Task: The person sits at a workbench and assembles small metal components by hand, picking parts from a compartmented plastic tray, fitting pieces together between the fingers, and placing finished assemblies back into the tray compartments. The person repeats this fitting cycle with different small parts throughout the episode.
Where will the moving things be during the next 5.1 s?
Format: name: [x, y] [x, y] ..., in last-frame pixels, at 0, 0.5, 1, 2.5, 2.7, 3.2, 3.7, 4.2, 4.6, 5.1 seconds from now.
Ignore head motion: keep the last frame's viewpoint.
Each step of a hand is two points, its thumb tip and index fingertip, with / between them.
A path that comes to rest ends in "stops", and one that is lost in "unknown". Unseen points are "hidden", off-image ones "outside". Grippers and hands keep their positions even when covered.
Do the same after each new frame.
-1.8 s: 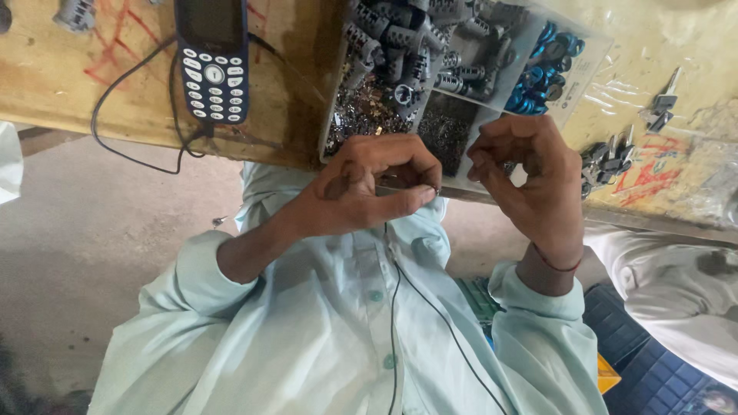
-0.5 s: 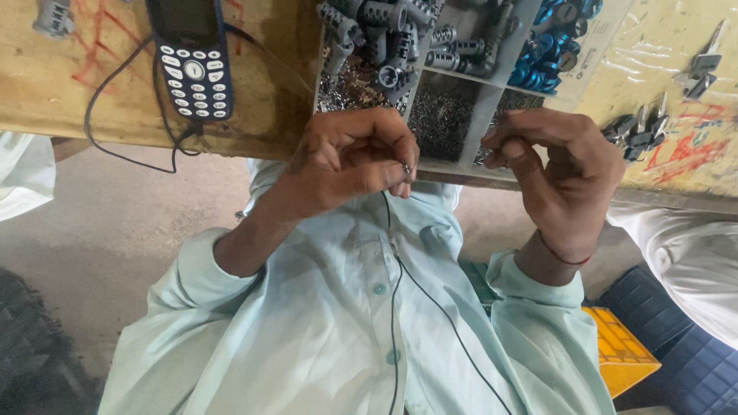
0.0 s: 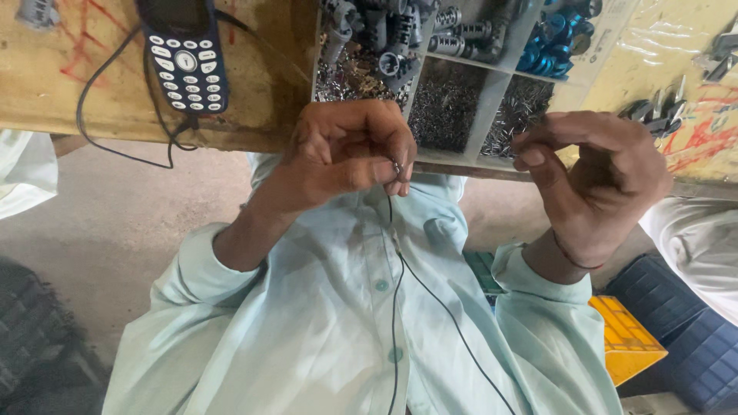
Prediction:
small metal lock shutter piece: [397, 168] [397, 177] [402, 183] [409, 190] [406, 192] [406, 192] [409, 195] [411, 198] [415, 199] [418, 201]
left hand: [388, 170]/[386, 170] [389, 176]/[391, 175] [391, 186]/[392, 183] [398, 192]/[402, 187] [397, 194]/[398, 189] [396, 194]/[399, 189] [399, 195]/[403, 190] [400, 199]/[405, 193] [402, 201]/[407, 197] [403, 201]/[410, 198]
right hand: [534, 141]/[561, 122] [628, 151]/[672, 139] [531, 124]/[526, 117] [507, 154]/[506, 111] [466, 166]/[463, 122] [467, 151]/[468, 121] [483, 132]/[476, 108] [497, 135]/[485, 116] [481, 134]/[471, 108] [477, 134]/[475, 111]

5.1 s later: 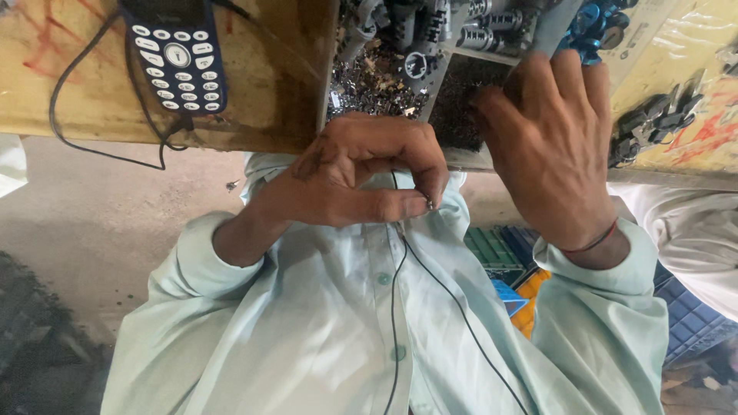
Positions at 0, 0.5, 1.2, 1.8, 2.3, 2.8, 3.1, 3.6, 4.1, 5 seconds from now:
small metal lock shutter piece: [430, 204] [437, 206] [433, 205] [434, 207] [435, 207] [435, 208] [437, 208] [441, 191] [455, 184] [469, 182]
left hand: [415, 204]/[421, 200] [421, 209]/[426, 203] [419, 207]/[424, 201] [421, 209]/[425, 201] [419, 208]/[424, 202] [422, 210]/[426, 204] [423, 210]/[427, 202] [426, 195]/[430, 185] [440, 190]/[443, 179] [457, 182]/[465, 172]
right hand: [487, 126]/[487, 102] [522, 126]/[535, 121] [497, 113]/[487, 96] [512, 114]/[511, 102] [489, 110]/[495, 91] [499, 108]/[511, 83] [502, 120]/[530, 105] [489, 133]/[502, 104] [522, 170]/[533, 163] [471, 186]/[485, 178]

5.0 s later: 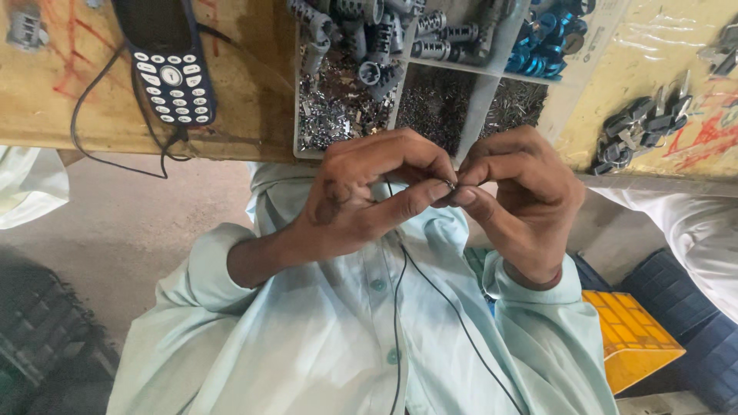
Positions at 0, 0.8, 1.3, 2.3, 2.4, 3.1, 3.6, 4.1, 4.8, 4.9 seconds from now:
small metal lock shutter piece: [451, 187] [451, 193] [433, 205] [452, 195] [457, 188] [444, 185] hidden hidden hidden hidden
grey lock cylinder: hidden hidden hidden [475, 169] [469, 179] [454, 184] [467, 172] [461, 171] [454, 170] [455, 170]
left hand: [436, 186]/[444, 176] [438, 195]/[444, 180] [422, 205]/[430, 192] [443, 197]/[449, 192] [447, 194]/[445, 189] [441, 194]/[426, 191] [457, 199]/[466, 160] [432, 174]/[437, 162] [433, 191]/[443, 184] [432, 190]/[445, 186]
right hand: [456, 192]/[470, 184] [446, 192]/[469, 177] [441, 209]/[453, 190] [464, 188]/[478, 159] [462, 185]/[474, 162] [463, 179]/[460, 166] [449, 167]/[474, 143] [550, 43]/[551, 19] [480, 183]/[479, 152] [484, 183]/[477, 160]

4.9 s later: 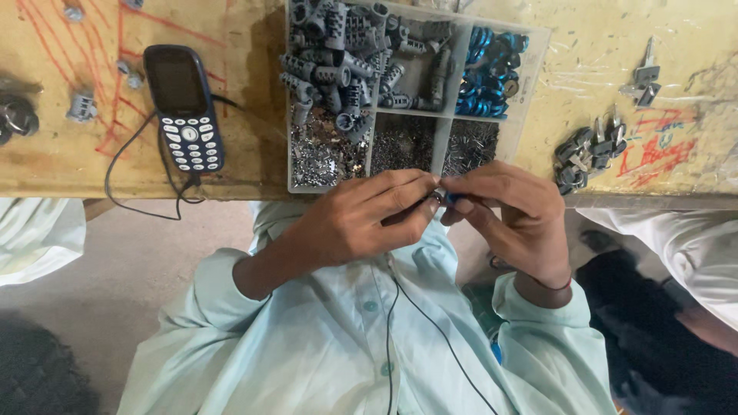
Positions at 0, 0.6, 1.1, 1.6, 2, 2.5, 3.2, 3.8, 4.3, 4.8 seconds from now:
grey lock cylinder: [434, 198] [413, 206] [394, 174] [396, 170] [403, 170] [413, 203] [537, 107] stops
blue lock cap: [449, 199] [421, 203] [405, 175] [409, 171] [415, 171] [424, 202] [527, 130] stops
black-headed key: hidden hidden hidden hidden hidden [455, 203] [523, 154] stops
bunch of black-headed keys: [588, 152] [588, 152] [583, 150] [587, 76] [592, 74] [598, 72] stops
left hand: [414, 217]/[424, 211] [411, 226]/[412, 215] [401, 180]/[403, 157] [401, 181]/[402, 157] [407, 177]/[410, 159] [403, 207]/[421, 186] [338, 165]/[328, 164] [350, 183]/[360, 163] [408, 194]/[413, 178] [413, 202]/[426, 179]
right hand: [461, 208]/[451, 188] [436, 212]/[446, 193] [588, 159]/[616, 143] [571, 117]/[599, 99] [573, 71]/[572, 65] [468, 203]/[461, 197] [502, 147]/[514, 119] [426, 162]/[435, 156] [441, 182]/[439, 185] [437, 186]/[426, 199]

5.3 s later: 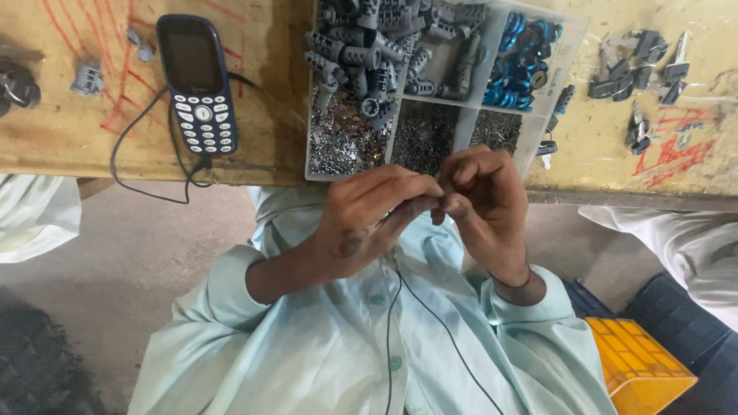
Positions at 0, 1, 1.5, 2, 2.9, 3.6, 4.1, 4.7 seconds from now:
left hand: [436, 206]/[435, 190] [415, 188]/[417, 174] [415, 188]/[418, 175] [416, 189]/[419, 175] [416, 192]/[419, 178] stops
right hand: [452, 200]/[466, 178] [458, 146]/[450, 122] [455, 144]/[446, 118] [450, 146]/[441, 122] [461, 144]/[460, 122] [456, 147]/[453, 130] [448, 153]/[448, 129] [454, 146]/[452, 125]

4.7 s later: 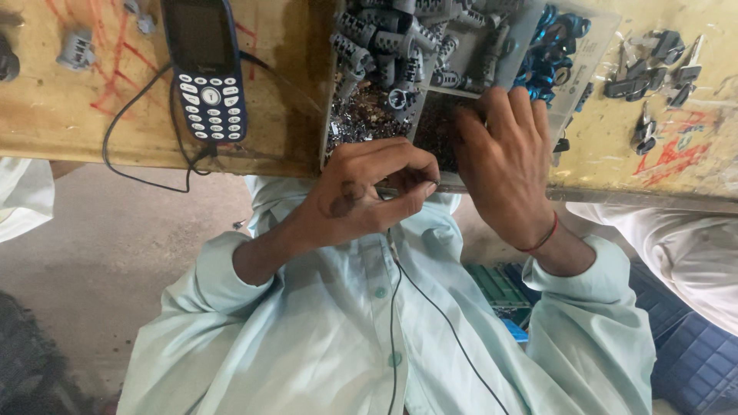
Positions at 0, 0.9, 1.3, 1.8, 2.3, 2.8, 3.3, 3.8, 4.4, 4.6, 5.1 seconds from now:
small metal lock shutter piece: hidden hidden hidden [441, 180] [442, 188] [450, 205] [437, 225] [447, 187] [445, 210] [443, 197] hidden
grey lock cylinder: hidden hidden hidden hidden hidden hidden hidden [475, 113] [462, 184] [449, 190] [444, 176]
left hand: [428, 191]/[430, 178] [428, 189]/[431, 177] [428, 189]/[430, 176] [428, 182]/[437, 174] [432, 191]/[437, 180] [437, 208]/[446, 197] [423, 228]/[429, 221] [432, 193]/[439, 182] [432, 213]/[436, 209] [437, 203]/[435, 195] [435, 182]/[434, 166]
right hand: [462, 139]/[461, 117] [457, 139]/[461, 123] [452, 142]/[453, 123] [532, 159]/[541, 158] [506, 192]/[514, 183] [455, 213]/[460, 203] [441, 216]/[456, 191] [475, 126]/[488, 101] [452, 196]/[463, 161] [464, 180]/[459, 172] [456, 184]/[455, 168]

